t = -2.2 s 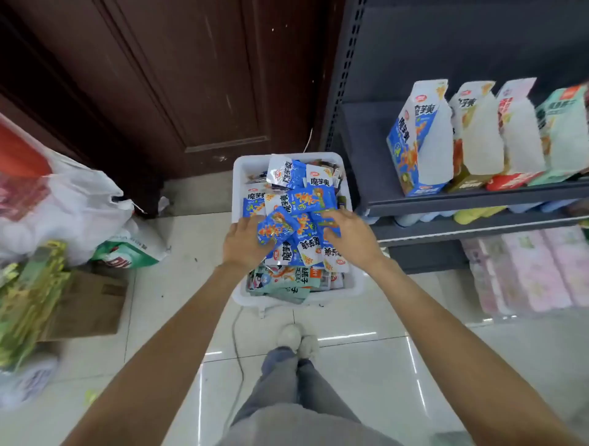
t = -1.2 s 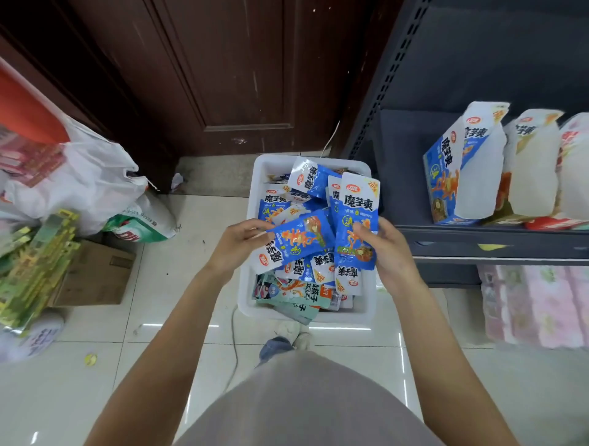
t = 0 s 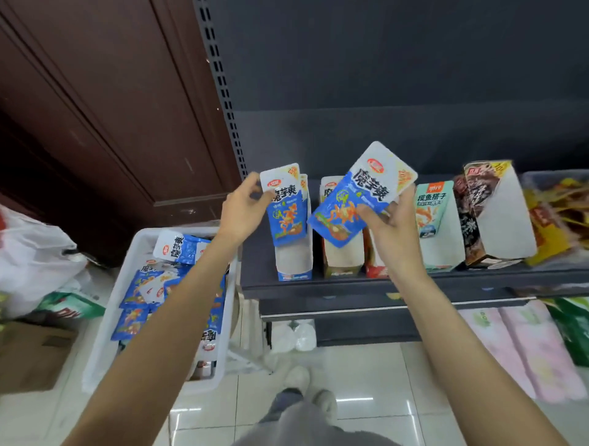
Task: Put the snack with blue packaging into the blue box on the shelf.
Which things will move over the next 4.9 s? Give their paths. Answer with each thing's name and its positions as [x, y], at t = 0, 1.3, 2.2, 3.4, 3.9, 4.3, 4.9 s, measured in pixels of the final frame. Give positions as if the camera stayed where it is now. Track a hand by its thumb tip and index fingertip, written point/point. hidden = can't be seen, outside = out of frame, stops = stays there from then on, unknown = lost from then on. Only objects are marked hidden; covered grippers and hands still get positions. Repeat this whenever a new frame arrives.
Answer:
blue snack packet: [284, 204] [294, 254] [291, 261] [291, 261] [291, 261] [291, 261] hidden
blue snack packet: [364, 193] [295, 269] [295, 280] stops
blue snack packet: hidden [178, 309] [178, 309] [119, 296] [142, 250] [279, 200] [293, 223]
blue snack packet: [205, 260] [205, 260] [205, 260] [169, 263] [244, 244] [349, 204] [291, 243]
left hand: [272, 191]/[270, 187] [272, 244]/[278, 236] [158, 313]/[143, 309] [122, 311]/[116, 295] [140, 240]/[137, 241] [281, 189]/[284, 189] [287, 217]/[291, 218]
right hand: [362, 204]/[380, 179] [305, 277]/[315, 267] [191, 286]/[177, 276] [174, 265]/[175, 252] [256, 239]/[255, 237] [366, 208]/[369, 208] [303, 241]/[303, 236]

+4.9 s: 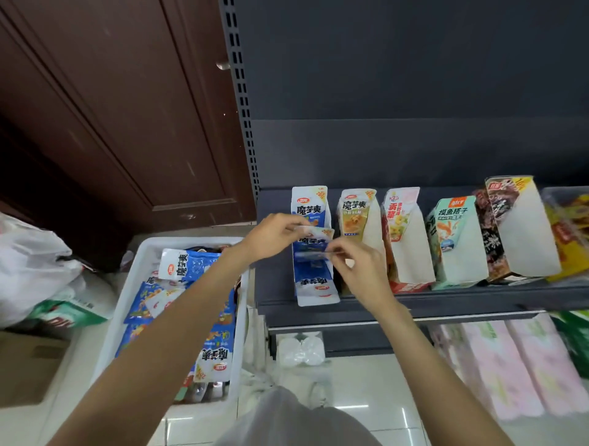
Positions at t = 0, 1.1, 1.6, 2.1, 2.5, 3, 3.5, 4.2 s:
blue snack packet: [314, 237] [302, 267] hidden hidden hidden hidden hidden hidden
blue snack packet: [314, 258] [309, 280] hidden hidden hidden hidden hidden hidden
blue snack packet: hidden [170, 312] [170, 312] [167, 305] [123, 322] [146, 315] [254, 213] [303, 220]
blue snack packet: hidden [226, 289] [226, 289] [220, 316] [226, 316] [256, 287] [328, 245] [312, 264]
left hand: [307, 231]/[311, 231] [166, 345]/[156, 333] [179, 329]/[164, 321] [173, 303]/[163, 310] [108, 324]/[113, 335] [135, 301]/[137, 297] [247, 208]/[240, 196] [293, 215]/[285, 218]
right hand: [326, 256]/[326, 251] [208, 330]/[200, 317] [206, 327]/[195, 306] [199, 333]/[205, 308] [208, 319]/[221, 286] [240, 278]/[236, 269] [336, 241]/[335, 234] [330, 275]/[330, 272]

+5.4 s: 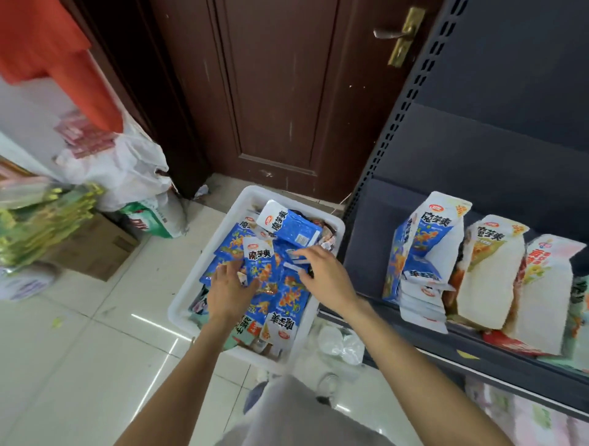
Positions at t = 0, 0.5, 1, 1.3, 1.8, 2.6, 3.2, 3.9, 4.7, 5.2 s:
blue snack packet: [260, 264] [259, 261] [237, 263] [239, 252] [411, 194] [439, 243] hidden hidden hidden hidden
blue snack packet: [289, 223] [279, 230] [292, 231] [300, 247] [509, 269] [433, 260] hidden hidden hidden hidden
blue snack packet: hidden hidden hidden hidden hidden hidden hidden [260, 300] [263, 268] [314, 247]
blue snack packet: hidden hidden hidden hidden hidden hidden hidden [287, 296] [326, 273] [498, 241]
left hand: [257, 276]/[238, 259] [269, 284]/[247, 251] [230, 268]/[227, 258] [234, 261]/[233, 240] [401, 210]/[392, 202] [430, 233]/[429, 233] [344, 238]/[349, 238] [262, 307]/[267, 275] [255, 262]/[254, 260] [305, 272]/[301, 238]
right hand: [300, 267]/[294, 250] [279, 251]/[287, 220] [302, 229]/[299, 232] [309, 244]/[312, 237] [507, 284]/[554, 264] [450, 264]/[448, 259] [462, 286]/[454, 280] [291, 304]/[276, 286] [327, 274]/[336, 267] [499, 255]/[527, 239]

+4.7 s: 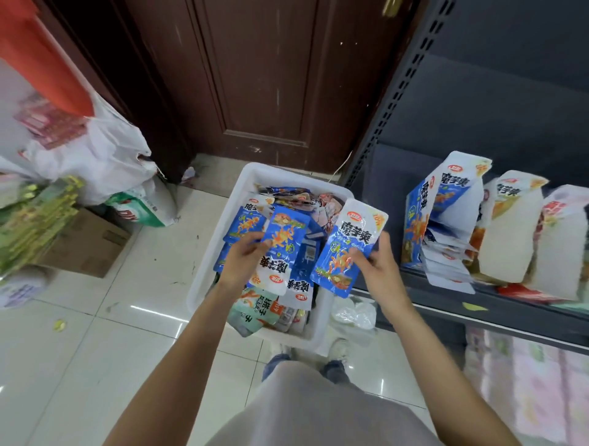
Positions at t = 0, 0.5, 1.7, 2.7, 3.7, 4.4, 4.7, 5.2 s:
blue snack packet: [279, 248] [338, 222] [458, 220] hidden hidden hidden hidden hidden
blue snack packet: [349, 246] [537, 196] [451, 232] hidden hidden hidden hidden hidden
blue snack packet: hidden hidden hidden [258, 263] [265, 267] [271, 233] [298, 211] [474, 135]
blue snack packet: [298, 283] [298, 283] [298, 283] [298, 283] [314, 257] [356, 235] [413, 241] [501, 208]
left hand: [270, 243]/[269, 241] [331, 249]/[323, 213] [459, 221]/[460, 213] [271, 274]/[256, 249] [278, 271]/[247, 249] [287, 258]/[259, 226] [298, 220]/[291, 208] [462, 144]/[466, 137]
right hand: [349, 247]/[359, 239] [538, 211]/[570, 192] [471, 238]/[467, 226] [288, 274]/[302, 247] [323, 261]/[324, 251] [365, 249]/[389, 236] [439, 235]/[443, 229] [515, 212]/[506, 200]

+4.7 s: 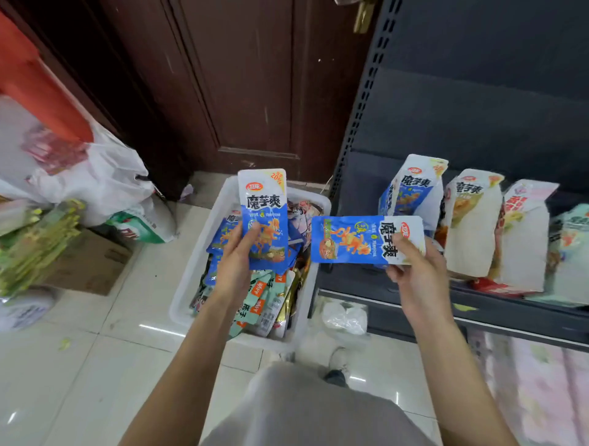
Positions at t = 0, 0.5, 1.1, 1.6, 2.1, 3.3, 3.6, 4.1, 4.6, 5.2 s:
blue snack packet: [263, 219] [410, 139] [414, 199] hidden hidden hidden hidden hidden hidden hidden
blue snack packet: [367, 240] [435, 205] [418, 215] hidden hidden hidden hidden hidden hidden hidden
blue snack packet: [215, 269] [215, 269] [215, 269] [215, 269] hidden [221, 281] [211, 226] [346, 173] [441, 169] [412, 199]
blue snack packet: hidden hidden hidden hidden [270, 250] [270, 267] [286, 245] [511, 153] [453, 145] [421, 173]
left hand: [261, 226]/[259, 216] [402, 147]/[403, 141] [407, 200]/[401, 189] [392, 176]/[397, 167] [245, 262]/[244, 250] [226, 291]/[209, 279] [198, 234]/[202, 228] [348, 180]/[352, 167] [435, 171]/[447, 160] [411, 195]/[413, 190]
right hand: [393, 233]/[395, 227] [462, 207]/[453, 197] [437, 220]/[435, 212] [475, 198]/[470, 188] [302, 267]/[291, 264] [270, 261]/[274, 241] [297, 240]/[298, 244] [515, 166]/[539, 147] [459, 171]/[456, 166] [441, 175]/[444, 171]

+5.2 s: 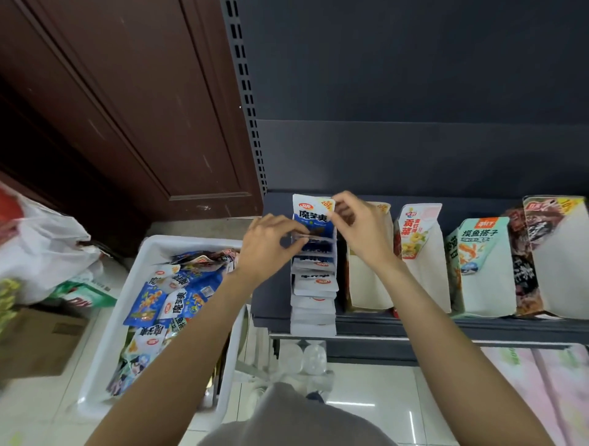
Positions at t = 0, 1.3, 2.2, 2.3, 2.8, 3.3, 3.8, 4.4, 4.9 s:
blue snack packet: [314, 211] [327, 218] hidden hidden hidden hidden hidden hidden hidden
blue snack packet: hidden [185, 302] [195, 335] [198, 336] [173, 341] [160, 220] [303, 185] [299, 205] [310, 230]
blue snack packet: hidden [205, 298] [231, 301] [233, 300] [226, 304] [323, 228] [422, 217] [413, 180] [347, 178]
left hand: [304, 237]/[306, 231] [170, 321]/[161, 303] [189, 352]/[182, 306] [186, 360]/[183, 313] [161, 343]/[153, 323] [140, 211]/[130, 213] [293, 164]/[291, 160] [286, 188]/[284, 188] [312, 238]/[312, 232]
right hand: [329, 213]/[331, 208] [193, 295]/[208, 279] [235, 302]/[239, 298] [237, 303]/[242, 298] [232, 310]/[232, 298] [329, 238]/[341, 218] [428, 229]/[450, 212] [415, 192]/[441, 170] [358, 176]/[356, 164]

